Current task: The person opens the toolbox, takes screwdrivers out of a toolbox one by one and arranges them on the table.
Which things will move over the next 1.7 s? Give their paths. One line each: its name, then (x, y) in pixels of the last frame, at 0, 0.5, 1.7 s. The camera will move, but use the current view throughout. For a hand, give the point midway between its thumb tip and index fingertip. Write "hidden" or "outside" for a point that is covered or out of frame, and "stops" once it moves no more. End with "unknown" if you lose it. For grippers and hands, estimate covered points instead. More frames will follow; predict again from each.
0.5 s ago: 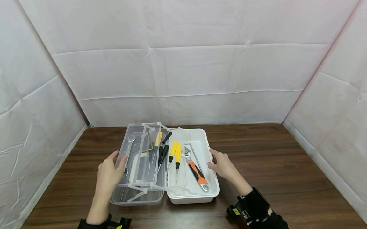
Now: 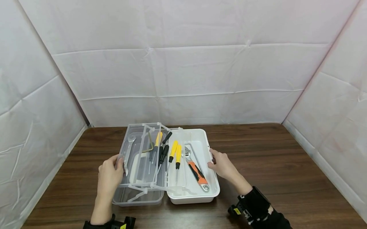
right hand: (210, 154) (202, 147) (176, 152)

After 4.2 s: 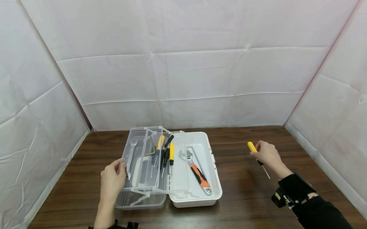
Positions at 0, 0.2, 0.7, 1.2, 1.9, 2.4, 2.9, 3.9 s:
yellow screwdriver with black collar: (257, 158) (266, 161) (276, 165) (279, 168) stops
right hand: (253, 152) (260, 154) (272, 161) (275, 164) (268, 155) (233, 150) (199, 143) (174, 153)

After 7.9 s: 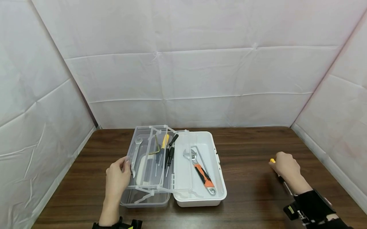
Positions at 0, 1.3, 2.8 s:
right hand: (271, 162) (182, 148) unknown

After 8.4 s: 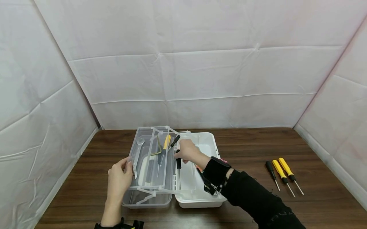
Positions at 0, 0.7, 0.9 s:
black-handled screwdriver: (178, 157) (181, 166) (182, 165)

